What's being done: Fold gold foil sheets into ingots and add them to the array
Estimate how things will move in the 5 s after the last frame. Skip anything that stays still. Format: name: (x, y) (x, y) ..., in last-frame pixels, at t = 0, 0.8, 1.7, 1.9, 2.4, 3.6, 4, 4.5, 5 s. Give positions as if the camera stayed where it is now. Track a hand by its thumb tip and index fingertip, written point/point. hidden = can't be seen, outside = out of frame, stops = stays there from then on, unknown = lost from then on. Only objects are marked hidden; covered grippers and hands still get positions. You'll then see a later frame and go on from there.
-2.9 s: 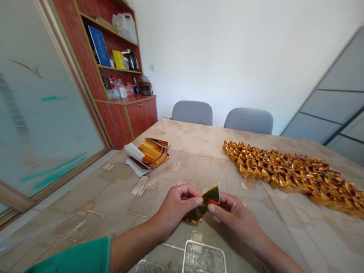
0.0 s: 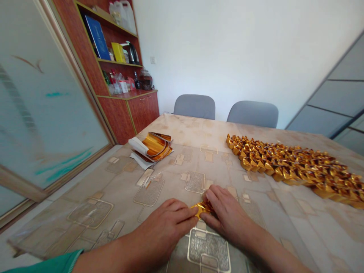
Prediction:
folded gold foil sheet: (201, 209) (199, 212) (199, 201) (199, 198) (207, 201) (210, 186) (210, 189) (206, 189) (204, 181)
left hand: (187, 233)/(205, 225) (201, 210)/(197, 206) (197, 189)/(198, 185) (196, 188)/(196, 192) (206, 206)/(206, 208) (209, 184)/(212, 179) (212, 188)/(214, 182) (208, 188)/(207, 181) (207, 185)/(195, 181)
right hand: (202, 211)/(206, 209) (206, 206)/(204, 206) (208, 202)/(211, 206) (212, 201)/(211, 207) (209, 201)/(208, 203) (213, 193)/(219, 200) (214, 187)/(219, 200) (214, 201)/(205, 199) (214, 196)/(211, 197)

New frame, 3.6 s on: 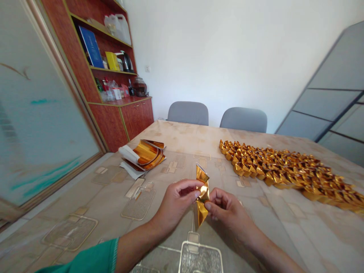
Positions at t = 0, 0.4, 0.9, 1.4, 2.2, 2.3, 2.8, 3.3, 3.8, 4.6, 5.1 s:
folded gold foil sheet: (202, 195) (203, 198) (198, 198) (196, 190) (199, 191) (200, 191) (199, 192) (199, 193) (198, 192) (202, 196) (197, 193)
left hand: (201, 193)/(204, 187) (204, 197)/(206, 190) (201, 197)/(199, 189) (199, 194)/(187, 190) (204, 196)/(198, 190) (205, 198)/(199, 189) (206, 198)/(203, 195) (204, 194)/(200, 194) (203, 193)/(199, 191) (200, 190)/(196, 187) (197, 187)/(193, 188)
right hand: (205, 202)/(211, 209) (207, 196)/(212, 209) (206, 211)/(197, 209) (206, 205)/(203, 207) (206, 198)/(211, 205) (206, 198)/(211, 205) (204, 201)/(209, 209) (204, 199)/(206, 202) (205, 196)/(209, 195) (212, 197)/(210, 196) (207, 208)/(205, 208)

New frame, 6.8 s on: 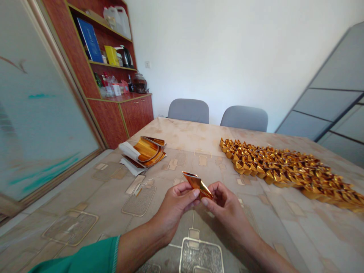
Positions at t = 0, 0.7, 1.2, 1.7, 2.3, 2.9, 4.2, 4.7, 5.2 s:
folded gold foil sheet: (199, 187) (202, 193) (201, 188) (199, 188) (202, 190) (208, 194) (205, 204) (203, 200) (203, 195)
left hand: (203, 191)/(203, 188) (204, 197)/(204, 192) (206, 195)/(205, 192) (204, 194)/(203, 192) (205, 192)/(197, 194) (205, 197)/(214, 194) (205, 195)/(199, 197) (201, 193)/(196, 193) (202, 190)/(195, 192)
right hand: (202, 199)/(208, 199) (208, 206)/(211, 199) (203, 199)/(213, 205) (203, 198)/(210, 206) (205, 194)/(212, 210) (210, 191)/(214, 203) (211, 190)/(207, 191) (208, 208)/(202, 210) (207, 206)/(199, 202)

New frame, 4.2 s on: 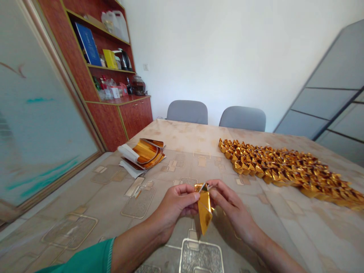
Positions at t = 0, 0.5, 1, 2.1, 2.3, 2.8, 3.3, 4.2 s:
folded gold foil sheet: (204, 205) (202, 201) (202, 195) (201, 195) (201, 192) (201, 189) (205, 192) (201, 190)
right hand: (210, 191)/(206, 192) (207, 208)/(201, 210) (206, 207)/(198, 202) (207, 210)/(201, 210) (204, 205)/(204, 207) (205, 199)/(208, 205) (206, 198)/(209, 201) (206, 197)/(210, 204)

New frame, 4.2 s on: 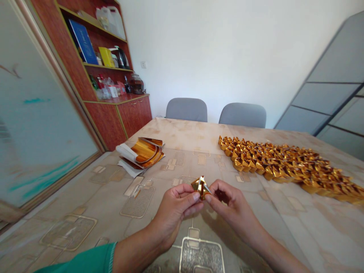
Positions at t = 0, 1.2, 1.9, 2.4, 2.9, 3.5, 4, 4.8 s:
folded gold foil sheet: (201, 188) (201, 188) (198, 191) (201, 195) (199, 191) (201, 192) (206, 196) (214, 198)
left hand: (204, 194)/(197, 194) (203, 192)/(200, 192) (201, 192)/(196, 193) (203, 195)/(198, 196) (202, 192)/(195, 189) (201, 191)/(195, 192) (204, 192)/(200, 195) (208, 197)/(202, 199)
right hand: (206, 196)/(210, 203) (203, 195)/(208, 194) (204, 196)/(206, 203) (204, 193)/(209, 204) (203, 195)/(206, 205) (205, 195)/(210, 206) (206, 195)/(211, 203) (214, 183)/(217, 198)

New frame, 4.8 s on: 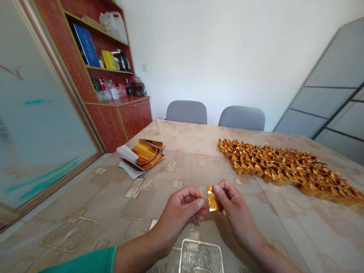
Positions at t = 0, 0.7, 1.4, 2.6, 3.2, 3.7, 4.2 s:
folded gold foil sheet: (213, 199) (211, 201) (207, 196) (207, 208) (207, 213) (208, 215) (205, 210)
left hand: (207, 199)/(202, 201) (210, 201)/(202, 201) (204, 196)/(199, 197) (204, 206)/(206, 204) (205, 207)/(203, 196) (207, 209)/(202, 199) (204, 206)/(200, 195)
right hand: (214, 185)/(216, 200) (210, 189)/(212, 202) (220, 182)/(208, 194) (211, 202)/(205, 205) (210, 201)/(206, 206) (208, 200)/(205, 209) (210, 197)/(209, 209)

